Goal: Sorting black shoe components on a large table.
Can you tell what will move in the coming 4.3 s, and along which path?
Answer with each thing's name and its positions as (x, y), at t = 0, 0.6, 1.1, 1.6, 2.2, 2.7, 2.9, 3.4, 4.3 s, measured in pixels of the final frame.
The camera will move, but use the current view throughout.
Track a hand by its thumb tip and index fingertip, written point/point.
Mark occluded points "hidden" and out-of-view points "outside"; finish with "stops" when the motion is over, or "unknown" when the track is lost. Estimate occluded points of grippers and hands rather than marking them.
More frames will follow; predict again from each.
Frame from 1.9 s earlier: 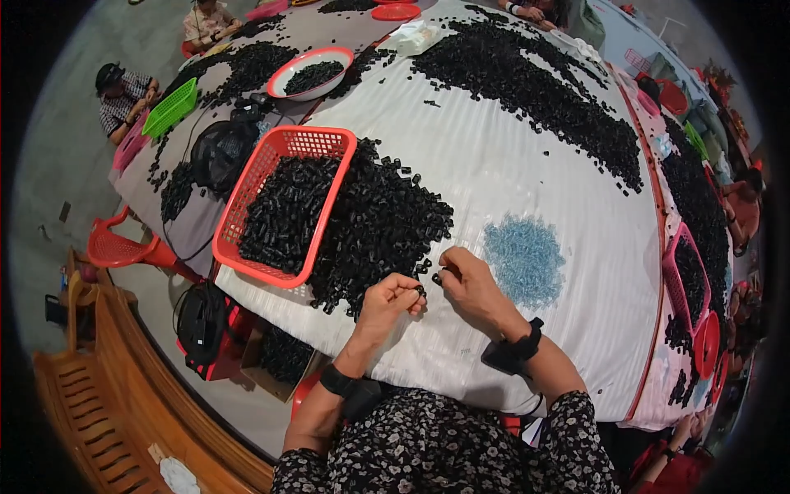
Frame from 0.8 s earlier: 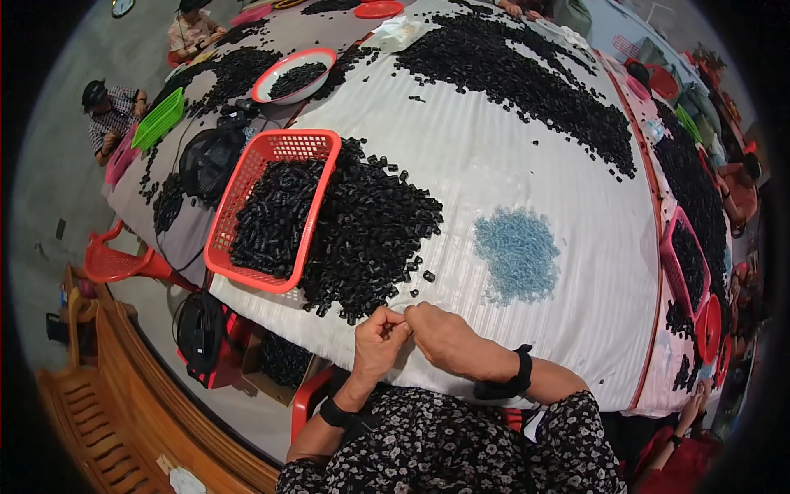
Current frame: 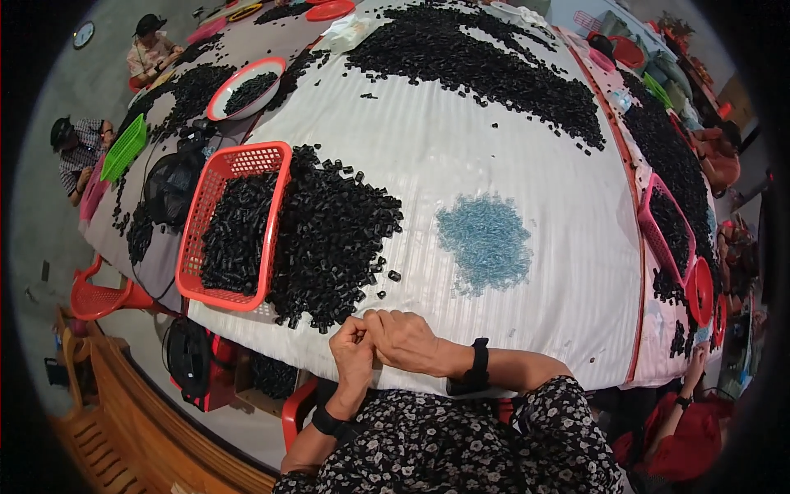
small black plastic piece: hidden hidden hidden hidden hidden hidden hidden (423, 285) (377, 297)
left hand: (375, 326)/(372, 333) (281, 280)/(277, 276) (245, 261)/(236, 251) (306, 283)/(305, 276) (349, 309)/(350, 304) (336, 317)/(335, 312) (344, 317)/(344, 310) (379, 306)/(381, 300) (330, 332)/(301, 317)
right hand: (377, 336)/(377, 324) (445, 257)/(439, 249) (433, 278)/(435, 272) (395, 287)/(395, 282) (405, 245)/(401, 241) (395, 290)/(395, 283) (394, 298)/(394, 291) (424, 293)/(424, 284) (383, 327)/(387, 320)

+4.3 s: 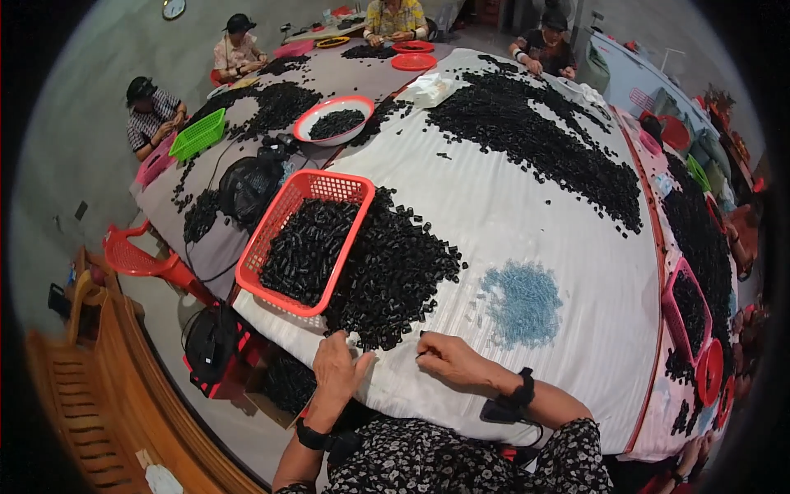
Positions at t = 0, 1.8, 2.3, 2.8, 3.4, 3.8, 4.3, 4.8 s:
small black plastic piece: (422, 333) (483, 358) (480, 354) (475, 359) (469, 361) (480, 347) (424, 360) (405, 348)
left hand: (369, 357)/(347, 337) (435, 371)/(441, 367) (463, 368)/(466, 360) (457, 294)/(460, 287) (432, 297)/(441, 287) (457, 347)/(462, 336) (425, 364)/(424, 358) (405, 353)/(405, 344)
right hand: (422, 360)/(426, 356) (488, 354)/(487, 352) (485, 352)/(483, 345) (479, 359)/(477, 352) (471, 360)/(471, 355) (481, 351)/(481, 343) (465, 333)/(462, 325) (456, 338)/(455, 332)

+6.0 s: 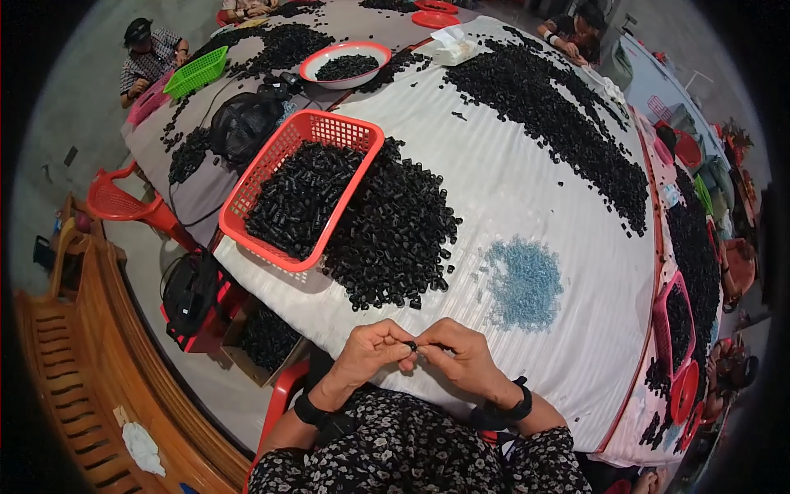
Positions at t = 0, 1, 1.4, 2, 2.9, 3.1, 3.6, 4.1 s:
small black plastic piece: (411, 346) (417, 355) (407, 339) (406, 333) hidden hidden (383, 318) hidden
left hand: (406, 345)/(412, 340) (411, 355)/(416, 352) (401, 340)/(405, 338) (400, 335)/(402, 331) (401, 335)/(393, 341) (402, 334)/(394, 341) (378, 316)/(377, 320) (279, 235)/(277, 221)
right hand: (425, 348)/(421, 342) (456, 270)/(458, 266) (450, 282)/(449, 275) (417, 332)/(416, 326) (398, 347)/(403, 331) (398, 346)/(401, 331) (469, 284)/(468, 275) (474, 280)/(477, 277)

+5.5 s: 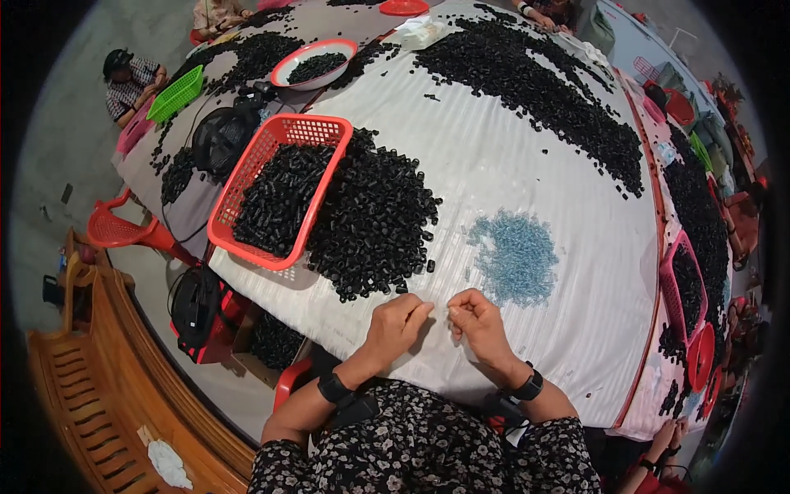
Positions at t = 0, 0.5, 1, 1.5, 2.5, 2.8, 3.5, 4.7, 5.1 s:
small black plastic piece: (431, 266) (423, 282) (415, 301) (413, 305) (410, 313) (408, 310) (416, 321) (410, 346) (410, 355)
small translucent blue insert: (447, 309) (465, 308) (445, 305) (434, 312) (420, 314) (420, 311) (420, 318) hidden hidden
left hand: (432, 313)/(418, 317) (433, 270)/(436, 266) (408, 300)/(418, 293) (428, 314)/(430, 314) (414, 321)/(413, 308) (414, 317)/(410, 308) (415, 330)/(415, 319) (407, 345)/(414, 344) (409, 354)/(415, 352)
right hand: (449, 309)/(448, 312) (469, 306)/(470, 307) (452, 302)/(449, 305) (440, 313)/(441, 310) (425, 312)/(425, 310) (427, 313)/(426, 312) (426, 318)/(426, 316) (417, 345)/(419, 344) (414, 353)/(420, 351)

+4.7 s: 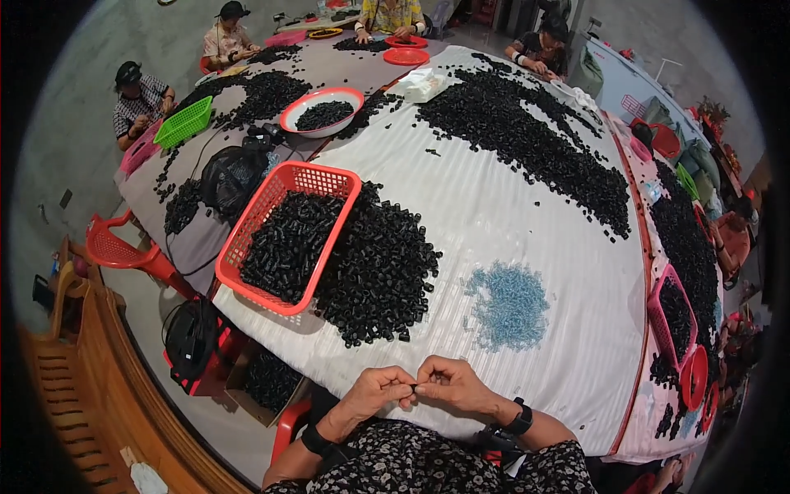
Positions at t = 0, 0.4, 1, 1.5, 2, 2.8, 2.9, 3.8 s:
small black plastic piece: (412, 388) (413, 396) (399, 382) (395, 373) (389, 365) (396, 355) (398, 356) hidden
small black plastic cap: hidden hidden hidden hidden (433, 303) (407, 351) (406, 352) hidden
left hand: (409, 387)/(416, 386) (411, 395)/(416, 394) (394, 382)/(400, 382) (390, 374)/(395, 373) (383, 366)/(389, 365) (391, 359)/(395, 355) (393, 360)/(397, 356) (398, 360)/(397, 364)
right hand: (419, 387)/(421, 386) (417, 395)/(422, 393) (440, 305)/(439, 301) (428, 303)/(423, 297) (435, 306)/(435, 301) (412, 350)/(409, 349) (412, 351)/(408, 348) (396, 376)/(397, 353)

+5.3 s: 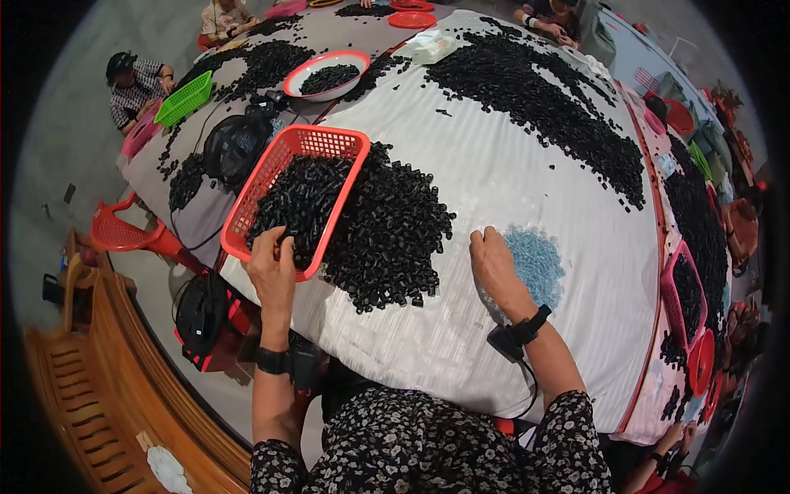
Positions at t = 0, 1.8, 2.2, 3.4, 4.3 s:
small black plastic piece: hidden (386, 318) (379, 317) (398, 336) (408, 348)
left hand: (288, 241)/(281, 231) (388, 325)/(386, 314) (386, 321)/(383, 313) (395, 341)/(397, 333) (403, 348)/(407, 345)
right hand: (481, 249)/(478, 244) (406, 324)/(403, 316) (404, 338)/(398, 330) (413, 337)/(405, 329) (414, 346)/(418, 347)

